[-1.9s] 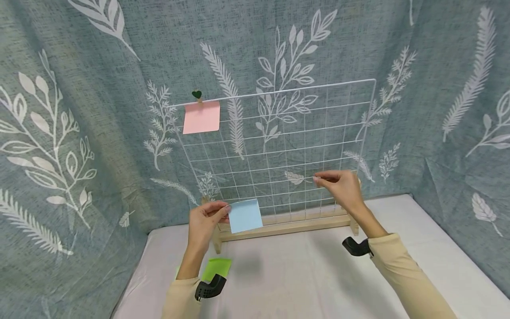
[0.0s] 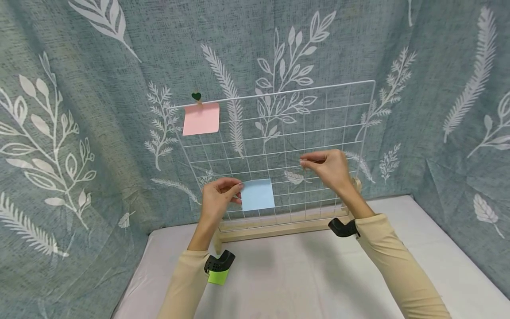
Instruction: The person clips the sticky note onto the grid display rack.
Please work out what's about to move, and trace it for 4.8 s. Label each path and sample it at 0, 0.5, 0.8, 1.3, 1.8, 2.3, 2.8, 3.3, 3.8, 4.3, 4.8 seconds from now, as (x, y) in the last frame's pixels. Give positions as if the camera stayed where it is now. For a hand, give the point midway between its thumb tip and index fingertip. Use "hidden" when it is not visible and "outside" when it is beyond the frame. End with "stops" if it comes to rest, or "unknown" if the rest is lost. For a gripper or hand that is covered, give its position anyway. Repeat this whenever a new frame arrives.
light blue sticky note: (257, 195) (257, 186) (257, 180) (258, 169) (258, 155) (258, 144) (258, 141) (253, 133) (253, 127) (250, 125) (251, 120)
wooden clip with white heart: (303, 164) (299, 156) (296, 152) (291, 142) (291, 138) (288, 128) (284, 120) (282, 116) (275, 102) (260, 92) (250, 92)
left hand: (234, 184) (233, 176) (233, 170) (234, 158) (234, 144) (233, 134) (231, 128) (226, 122) (224, 116) (223, 113) (222, 110)
right hand: (290, 160) (286, 153) (283, 148) (279, 138) (278, 134) (275, 125) (272, 116) (270, 113) (262, 99) (248, 91) (235, 88)

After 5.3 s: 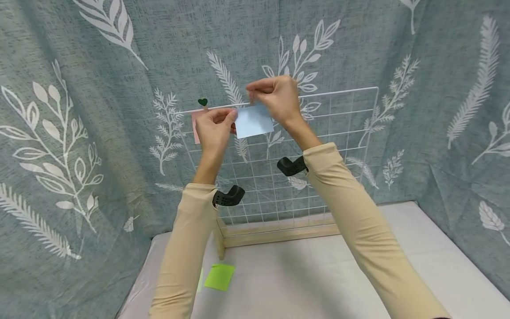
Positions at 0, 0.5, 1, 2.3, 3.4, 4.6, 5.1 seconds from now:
left hand: (227, 112) (228, 109) (229, 108) (230, 124) (238, 145) (241, 183) (244, 204)
right hand: (238, 93) (238, 92) (238, 92) (249, 100) (254, 136) (269, 177) (280, 199)

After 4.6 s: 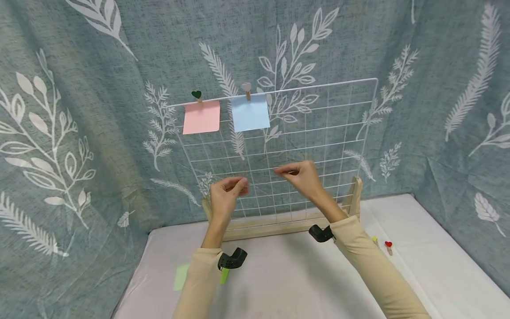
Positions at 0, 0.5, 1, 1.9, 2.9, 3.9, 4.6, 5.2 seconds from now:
neon green sticky note: (224, 276) (224, 276) (224, 276) (224, 276) (224, 276) (228, 287) (234, 282) (241, 273)
left hand: (238, 179) (241, 200) (240, 214) (224, 238) (206, 264) (208, 267) (211, 269) (214, 265)
right hand: (266, 172) (277, 194) (283, 210) (310, 225) (374, 233) (376, 245) (375, 244) (374, 240)

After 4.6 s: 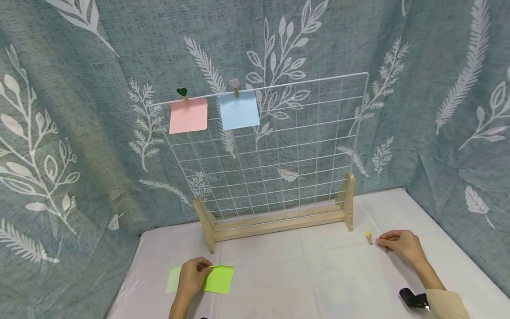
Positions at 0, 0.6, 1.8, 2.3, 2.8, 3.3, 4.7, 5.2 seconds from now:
neon green sticky note: (218, 279) (226, 270) (243, 259) (250, 259) (253, 252) (258, 240) (278, 191) (281, 179)
wooden clip with red heart: (382, 245) (381, 241) (374, 218) (366, 211) (355, 203) (346, 192) (326, 151) (318, 142)
left hand: (203, 264) (206, 260) (221, 248) (228, 245) (232, 237) (237, 227) (252, 183) (253, 170)
right hand: (365, 239) (364, 235) (356, 209) (348, 204) (339, 197) (330, 187) (311, 147) (303, 138)

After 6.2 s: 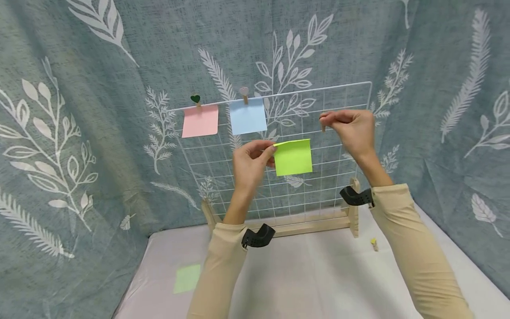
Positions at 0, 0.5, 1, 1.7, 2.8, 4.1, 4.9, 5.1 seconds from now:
neon green sticky note: (292, 157) (296, 138) (295, 125) (293, 120) (290, 110) stops
wooden clip with red heart: (323, 122) (318, 105) (314, 92) (305, 83) (293, 86) (288, 90) stops
left hand: (266, 147) (268, 127) (268, 114) (267, 107) (264, 102) (264, 100) (266, 120) (265, 124)
right hand: (311, 121) (307, 105) (301, 88) (291, 79) (279, 83) (273, 86) (286, 88) (291, 98)

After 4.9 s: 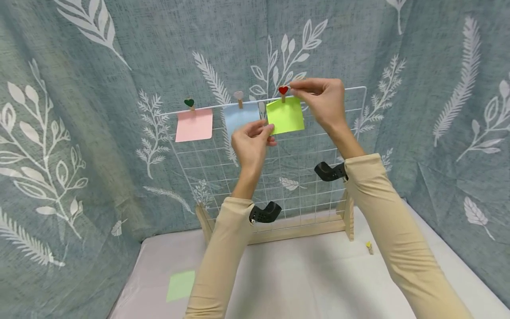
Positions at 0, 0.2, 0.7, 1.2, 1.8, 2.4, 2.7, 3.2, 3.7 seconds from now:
left hand: (261, 123) (260, 127) (265, 140) (263, 159) (253, 188) (228, 219) (219, 231) (199, 251) (170, 262)
right hand: (281, 91) (286, 101) (293, 124) (297, 143) (307, 176) (323, 204) (329, 213) (351, 230) (363, 239)

